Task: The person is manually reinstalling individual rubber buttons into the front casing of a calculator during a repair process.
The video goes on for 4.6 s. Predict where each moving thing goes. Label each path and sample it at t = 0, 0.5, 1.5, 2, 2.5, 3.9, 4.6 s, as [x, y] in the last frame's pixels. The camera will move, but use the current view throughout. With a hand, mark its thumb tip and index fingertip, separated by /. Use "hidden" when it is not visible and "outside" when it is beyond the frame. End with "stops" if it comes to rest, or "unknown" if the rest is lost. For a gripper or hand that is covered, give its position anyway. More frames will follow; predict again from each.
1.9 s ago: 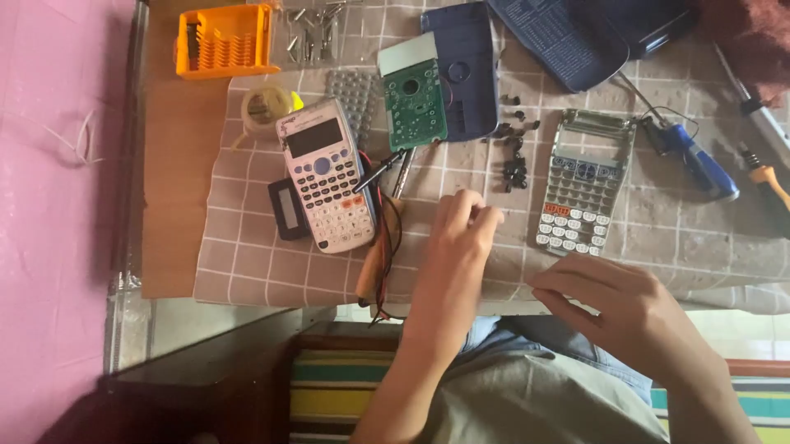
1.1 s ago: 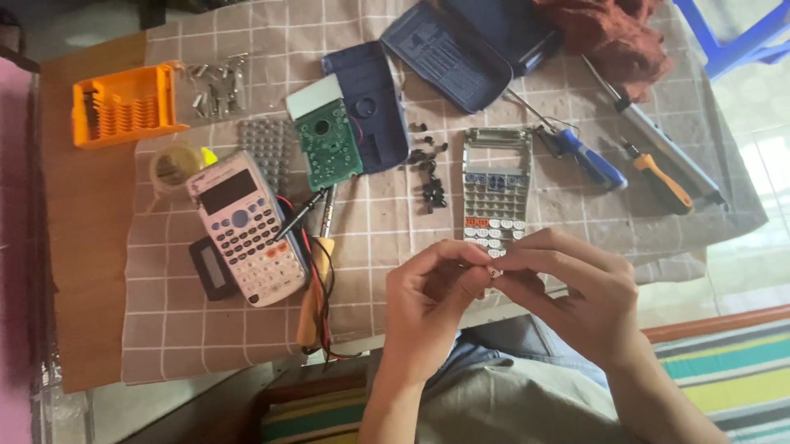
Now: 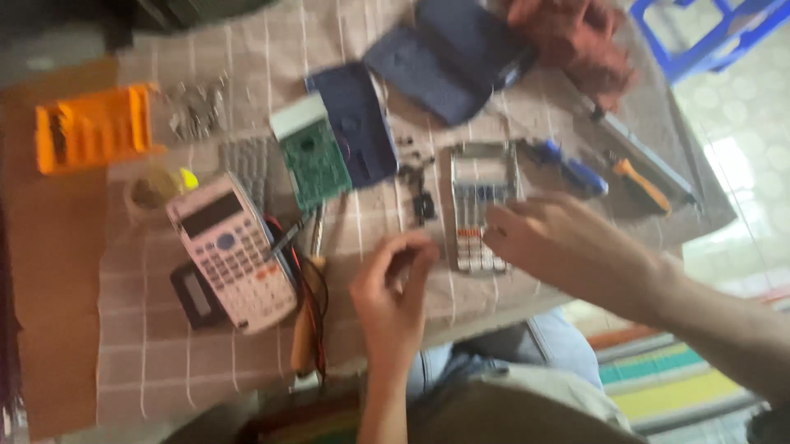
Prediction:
white calculator button: hidden hidden [494, 290] [520, 253] hidden hidden hidden
small black calculator button: hidden hidden hidden hidden hidden [422, 227] [506, 258]
left hand: [434, 255]/[430, 242] [431, 251]/[429, 248] [452, 249]/[447, 245] [451, 242]/[446, 243] [454, 249]/[450, 254] [419, 233]/[419, 220] [500, 260]/[505, 261]
right hand: [516, 234]/[512, 252] [522, 244]/[495, 252] [486, 309]/[500, 290] [523, 264]/[522, 250] [509, 256]/[503, 261] [529, 268]/[523, 260] [511, 263]/[516, 251]

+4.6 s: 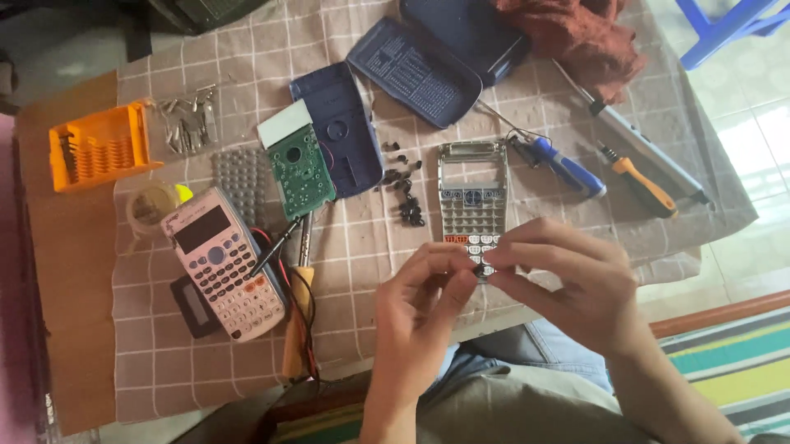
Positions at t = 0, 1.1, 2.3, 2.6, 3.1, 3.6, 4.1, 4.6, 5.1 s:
small black calculator button: [480, 269] hidden hidden hidden [526, 226] [524, 224] [522, 223] [520, 221] [507, 222]
left hand: [470, 274]/[479, 272] [465, 285]/[441, 237] [443, 245]/[417, 205] [386, 265]/[401, 229] [391, 238]/[401, 220] [421, 207]/[408, 204] [401, 210]/[418, 215] [417, 189]/[422, 167] [396, 237]/[380, 220]
right hand: [487, 273]/[492, 261] [525, 226]/[521, 240] [545, 211]/[542, 215] [545, 214]/[543, 210] [537, 219]/[533, 221] [535, 225]/[527, 224] [534, 218]/[529, 214] [535, 212]/[529, 211] [524, 211]/[517, 207]

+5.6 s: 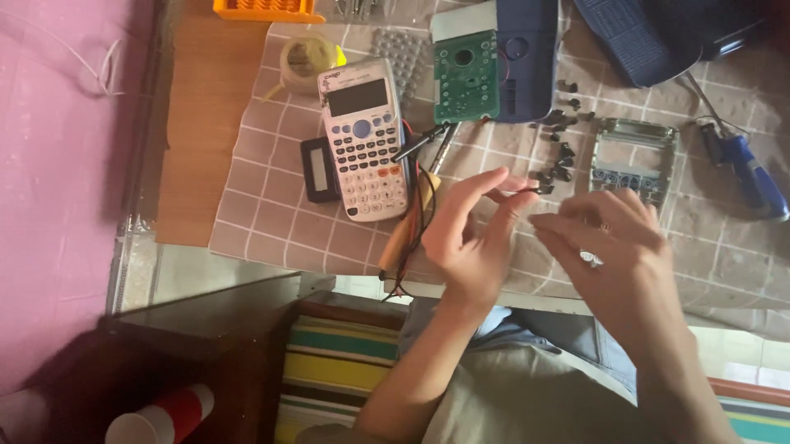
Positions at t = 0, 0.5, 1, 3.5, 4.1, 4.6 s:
small black calculator button: [613, 220] [544, 232] [544, 232] [544, 232] [542, 229] [548, 211]
small black calculator button: [536, 189] [555, 207] [562, 231] [735, 251] [736, 207] [752, 199]
left hand: [526, 191]/[504, 173] [545, 210]/[519, 197] [563, 240]/[531, 227] [718, 415]/[786, 355] [542, 235]/[537, 229] [550, 207]/[541, 211]
right hand: [538, 235]/[537, 222] [553, 216]/[556, 205] [559, 235]/[572, 221] [744, 255]/[738, 279] [733, 216]/[735, 197] [752, 202]/[739, 218]

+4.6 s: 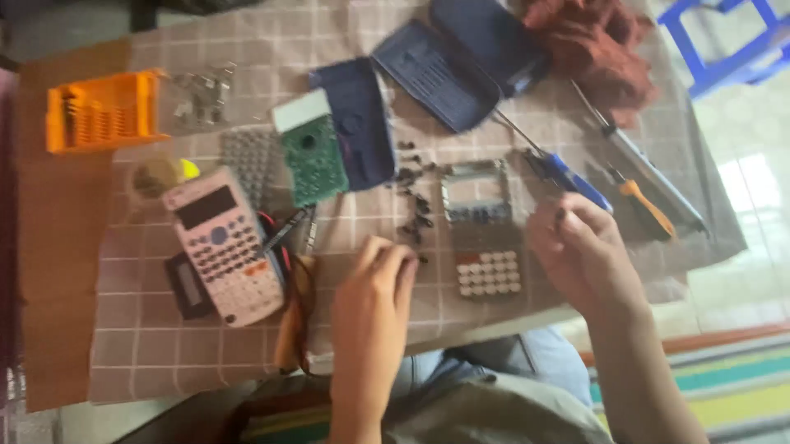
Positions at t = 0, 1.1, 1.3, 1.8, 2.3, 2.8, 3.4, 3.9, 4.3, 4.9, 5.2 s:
left hand: [415, 260]/[412, 264] [407, 256]/[404, 233] [400, 248]/[402, 231] [401, 247]/[402, 229] [408, 253]/[408, 240] [413, 254]/[409, 249] [408, 253]/[409, 248] [396, 249]/[401, 234] [413, 260]/[422, 230] [416, 257]/[415, 231] [405, 256]/[406, 238]
right hand: [562, 216]/[560, 231] [575, 225]/[593, 247] [573, 224]/[576, 228] [566, 226]/[559, 211] [565, 228]/[555, 216] [568, 226]/[565, 209] [564, 228]/[560, 212] [567, 230]/[563, 214] [569, 233]/[561, 215] [566, 233]/[558, 217] [562, 232]/[557, 215]

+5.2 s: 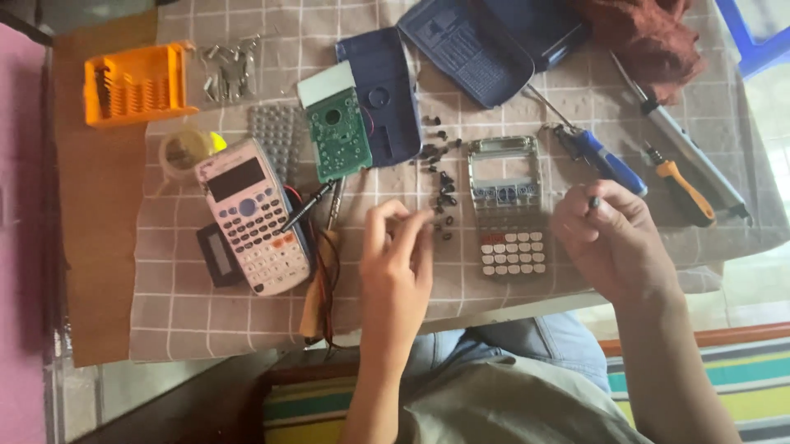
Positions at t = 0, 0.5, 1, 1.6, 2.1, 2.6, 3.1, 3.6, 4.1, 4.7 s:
small black calculator button: [594, 202] [599, 204] [598, 203] [584, 202] [583, 197] [585, 202] [579, 195] [495, 191] hidden hidden
left hand: [429, 233]/[432, 214] [429, 234]/[424, 226] [420, 239]/[415, 233] [430, 226]/[425, 218] unknown
right hand: [596, 211]/[592, 192] [602, 216]/[597, 196] [599, 210]/[596, 205] [587, 210]/[587, 195] [584, 207]/[580, 191] [586, 210]/[584, 192] [587, 206]/[580, 205] [506, 201]/[501, 197] [493, 193]/[494, 201] [485, 193]/[494, 200]

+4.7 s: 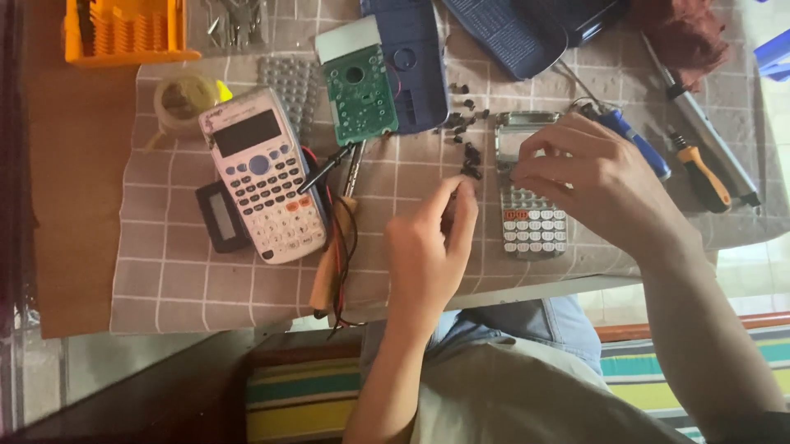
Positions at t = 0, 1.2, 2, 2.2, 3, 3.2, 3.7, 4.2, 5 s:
left hand: [469, 192]/[475, 193] [474, 195]/[475, 190] [457, 198]/[462, 190] [468, 201]/[466, 181] [497, 238]/[491, 230] [501, 242]/[490, 231] [534, 272]/[526, 256] [551, 290]/[535, 265] [546, 292]/[548, 260]
right hand: [516, 173]/[524, 182] [559, 163]/[529, 177] [492, 177]/[466, 159] [492, 190]/[487, 178] [508, 238]/[497, 222] [539, 212]/[548, 210] [541, 270]/[535, 260] [548, 279]/[536, 264] [536, 292]/[519, 280]

